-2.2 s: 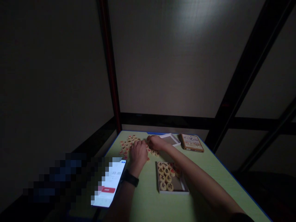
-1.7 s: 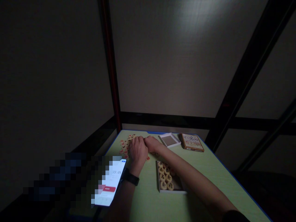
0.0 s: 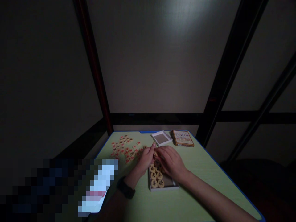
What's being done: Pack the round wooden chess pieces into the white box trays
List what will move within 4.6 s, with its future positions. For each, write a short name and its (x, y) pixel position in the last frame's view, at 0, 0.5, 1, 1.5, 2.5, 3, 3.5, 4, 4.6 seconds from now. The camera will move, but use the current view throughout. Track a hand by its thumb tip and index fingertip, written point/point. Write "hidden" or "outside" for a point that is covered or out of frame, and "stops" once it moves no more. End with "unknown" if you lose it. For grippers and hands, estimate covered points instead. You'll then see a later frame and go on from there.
round wooden chess piece: (155, 154) (156, 154) (156, 150) (155, 150) (156, 152) (156, 153) (157, 153) (164, 161) hidden
left hand: (158, 144)/(155, 153) (157, 144)/(156, 154) (155, 143)/(157, 152) (155, 143)/(156, 149) (159, 145)/(156, 151) (160, 145)/(157, 151) (160, 145)/(157, 152) (166, 155)/(163, 154) (156, 144)/(157, 149)
right hand: (158, 158)/(154, 150) (158, 157)/(155, 153) (164, 150)/(161, 145) (160, 151)/(161, 147) (172, 179)/(168, 177) (168, 180)/(166, 174) (169, 174)/(169, 171) (166, 163)/(165, 161) (169, 177)/(165, 174)

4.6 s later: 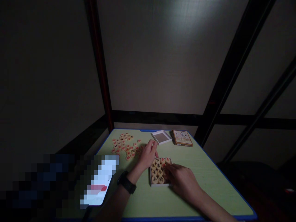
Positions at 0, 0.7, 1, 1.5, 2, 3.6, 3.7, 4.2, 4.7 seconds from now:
left hand: (157, 143)/(158, 147) (157, 143)/(158, 148) (157, 143)/(158, 149) (154, 142)/(155, 146) (158, 155)/(157, 158) (140, 161)/(144, 160) (140, 161)/(143, 161) (144, 162)/(146, 160) (146, 163)/(148, 160)
right hand: (169, 174)/(165, 171) (169, 177)/(165, 171) (169, 175)/(166, 171) (179, 152)/(177, 150) (171, 155)/(169, 155) (149, 154)/(142, 147) (149, 149)/(144, 146) (140, 141)/(138, 143) (136, 145)/(134, 145)

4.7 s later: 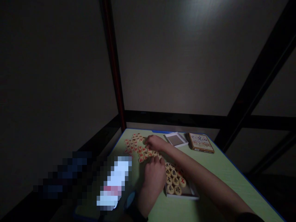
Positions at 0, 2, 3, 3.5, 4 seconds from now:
left hand: (159, 167)/(161, 164) (162, 165)/(158, 165) (157, 166)/(157, 168) stops
right hand: (148, 147)/(146, 147) (138, 148)/(135, 149) (148, 142)/(146, 144) (154, 142)/(152, 144) (153, 143)/(151, 146)

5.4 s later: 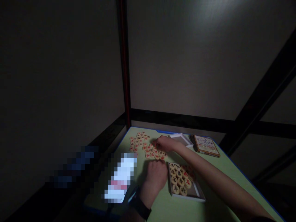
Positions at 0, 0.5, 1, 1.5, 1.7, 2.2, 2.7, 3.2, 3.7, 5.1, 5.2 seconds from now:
round wooden chess piece: hidden hidden hidden (147, 149) (146, 148) (179, 155) (192, 150) (191, 153) (189, 153) hidden hidden
round wooden chess piece: hidden hidden hidden hidden hidden hidden (182, 151) (180, 151) (182, 153) (185, 156) (185, 157)
left hand: (161, 167)/(162, 168) (161, 167)/(162, 168) (162, 167)/(163, 168) (163, 168)/(163, 171) (163, 168)/(163, 171) (173, 150)/(176, 155) (185, 149)/(185, 150) (184, 156)/(180, 148) (186, 158)/(184, 151) (191, 161)/(185, 154) (191, 161)/(185, 154)
right hand: (160, 147)/(156, 149) (161, 148)/(157, 150) (158, 148)/(154, 147) (155, 156)/(151, 158) (154, 156)/(150, 156) (181, 158)/(178, 154) (190, 154)/(188, 147) (188, 156)/(187, 151) (188, 156)/(185, 151) (200, 191)/(194, 190) (199, 187)/(190, 185)

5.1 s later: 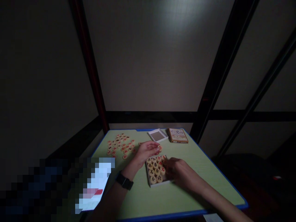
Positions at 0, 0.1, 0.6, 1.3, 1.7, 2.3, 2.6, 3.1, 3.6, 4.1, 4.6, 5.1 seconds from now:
round wooden chess piece: (159, 148) (159, 149) (161, 150) (164, 156) (165, 160) (167, 165) (168, 169) (168, 169) (168, 169) (168, 169) hidden hidden
round wooden chess piece: hidden hidden hidden hidden hidden hidden hidden hidden (123, 149) (136, 144) (165, 174) (165, 178)
left hand: (162, 150)/(158, 146) (162, 150)/(158, 146) (162, 154)/(160, 148) (166, 159)/(164, 153) (157, 144)/(156, 145) (155, 147)/(156, 150) (144, 146)/(145, 148) (112, 150)/(114, 149) (112, 156)/(114, 153) (130, 155)/(133, 152) (137, 157)/(141, 156) (139, 156)/(141, 157)
right hand: (173, 174)/(167, 175) (171, 172)/(165, 172) (169, 169)/(163, 168) (168, 161)/(163, 158) (170, 170)/(165, 170) (171, 167)/(167, 165) (167, 151)/(164, 152) (137, 150)/(131, 152) (127, 152)/(125, 153) (138, 146)/(136, 147) (166, 174)/(164, 173) (166, 180)/(163, 175)

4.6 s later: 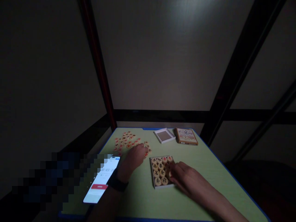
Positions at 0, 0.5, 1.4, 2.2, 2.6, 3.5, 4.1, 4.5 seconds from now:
round wooden chess piece: (147, 149) (146, 148) (164, 153) (172, 180) stops
left hand: (143, 155)/(147, 155) (144, 155)/(147, 156) (164, 157)/(164, 155) (155, 149)/(156, 153) (142, 139)/(144, 144) (130, 150)/(133, 150) unknown
right hand: (172, 177)/(170, 175) (171, 182)/(168, 177) (162, 152)/(164, 149) (173, 176)/(170, 174) (174, 175)/(171, 174) (140, 149)/(140, 148) (140, 146)/(139, 147) (135, 143)/(134, 142)

